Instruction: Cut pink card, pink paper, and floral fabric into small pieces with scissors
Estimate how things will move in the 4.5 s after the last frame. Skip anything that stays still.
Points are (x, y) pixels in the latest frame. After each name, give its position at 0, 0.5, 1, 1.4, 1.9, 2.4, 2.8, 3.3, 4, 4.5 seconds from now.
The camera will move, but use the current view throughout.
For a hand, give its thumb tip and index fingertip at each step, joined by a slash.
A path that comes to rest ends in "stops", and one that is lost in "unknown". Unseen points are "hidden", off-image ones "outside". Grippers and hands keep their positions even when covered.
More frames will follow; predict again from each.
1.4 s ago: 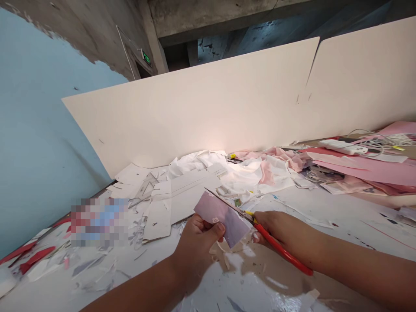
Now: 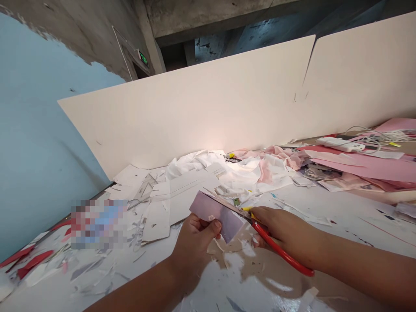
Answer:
small lilac-pink card with fabric backing: (217, 216) (217, 217) (213, 210) (206, 205) (204, 205) (206, 206) (208, 208) (220, 215) stops
left hand: (219, 220)/(215, 222) (219, 220)/(215, 228) (216, 215)/(212, 220) (209, 211)/(206, 213) (208, 210)/(202, 213) (210, 211)/(204, 214) (208, 211)/(208, 213) (219, 219)/(216, 223) stops

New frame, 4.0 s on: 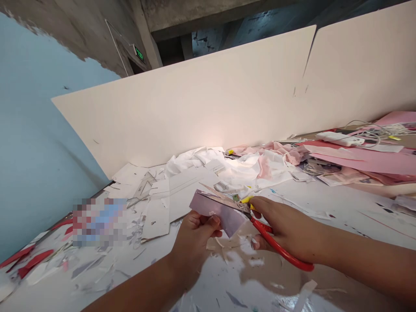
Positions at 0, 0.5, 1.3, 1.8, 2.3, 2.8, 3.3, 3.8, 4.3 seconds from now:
small lilac-pink card with fabric backing: (218, 213) (219, 214) (219, 215) (219, 214) (222, 212) (229, 225) (223, 221) (222, 215) (222, 215)
red and yellow handled scissors: (252, 218) (253, 218) (254, 218) (253, 215) (254, 209) (249, 226) (249, 226) (254, 214) (254, 214)
left hand: (218, 216)/(215, 220) (219, 217)/(216, 221) (219, 217)/(216, 221) (221, 217)/(217, 218) (221, 218)/(219, 216) (223, 224)/(225, 224) (218, 217)/(221, 224) (213, 212)/(218, 219) (213, 212)/(217, 218)
right hand: (249, 240)/(254, 221) (252, 233)/(260, 224) (252, 228)/(261, 223) (251, 223)/(266, 223) (251, 230)/(256, 222) (247, 251)/(245, 237) (249, 252)/(249, 236) (255, 245)/(257, 214) (254, 239)/(267, 218)

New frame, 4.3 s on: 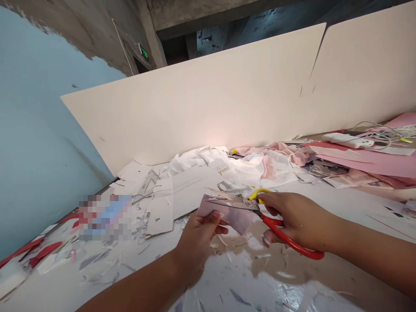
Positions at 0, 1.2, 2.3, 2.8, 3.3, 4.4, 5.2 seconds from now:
small lilac-pink card with fabric backing: (226, 213) (230, 218) (224, 218) (234, 230) (229, 210) (228, 215) (230, 218)
red and yellow handled scissors: (260, 213) (266, 215) (260, 205) (275, 208) stops
left hand: (218, 210)/(221, 217) (221, 213)/(225, 219) (215, 209)/(218, 208) (240, 226)/(244, 223) (222, 221)/(229, 212) (220, 216)/(220, 214) (228, 227)/(226, 210)
right hand: (259, 238)/(272, 217) (266, 224)/(275, 221) (265, 202)/(273, 208) (236, 226)/(235, 225) (247, 194)/(241, 211) (238, 217)/(240, 212) (235, 221)/(228, 210)

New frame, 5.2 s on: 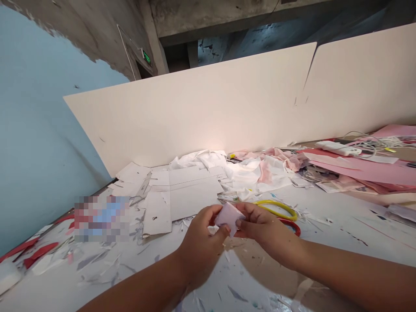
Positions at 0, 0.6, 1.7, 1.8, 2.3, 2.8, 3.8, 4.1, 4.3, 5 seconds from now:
small lilac-pink card with fabric backing: (229, 218) (235, 218) (239, 235) (238, 233) (235, 226) (236, 225) (340, 139) hidden hidden hidden
left hand: (227, 227)/(225, 211) (233, 230)/(228, 220) (239, 244)/(237, 252) (236, 242)/(237, 250) (228, 236)/(231, 245) (226, 234)/(230, 245) (228, 246)/(233, 253) (234, 251)/(231, 253) (242, 252)/(233, 249) (241, 263)/(233, 247)
right hand: (234, 220)/(227, 211) (236, 220)/(235, 214) (241, 250)/(241, 234) (241, 248)/(242, 230) (235, 241)/(241, 225) (235, 241)/(238, 223) (335, 142)/(345, 133) (320, 157)/(326, 158) (290, 176)/(288, 171) (241, 250)/(242, 265)

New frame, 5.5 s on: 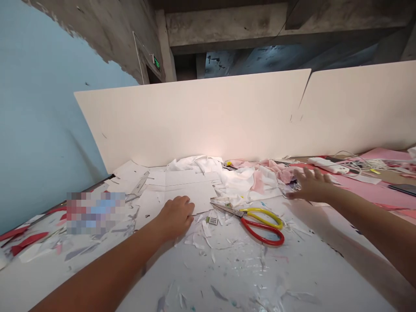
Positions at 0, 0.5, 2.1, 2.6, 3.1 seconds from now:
red and yellow handled scissors: (250, 218) (250, 218) (258, 222) (257, 216) (284, 191)
large pink paper sheet: (364, 190) hidden (207, 195) (192, 194) (192, 186)
left hand: (191, 215)/(191, 216) (191, 215)/(193, 219) (179, 198)/(180, 184) (168, 199)/(166, 185) (163, 189)/(165, 178)

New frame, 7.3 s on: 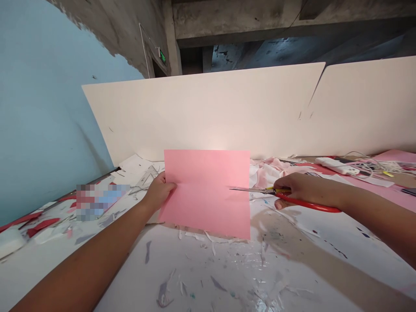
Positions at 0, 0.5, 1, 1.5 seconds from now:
red and yellow handled scissors: (276, 193) (278, 195) (280, 198) (277, 202)
right hand: (275, 203)/(294, 198) (279, 206)/(297, 200) (281, 210)/(298, 206) (279, 215)/(295, 211)

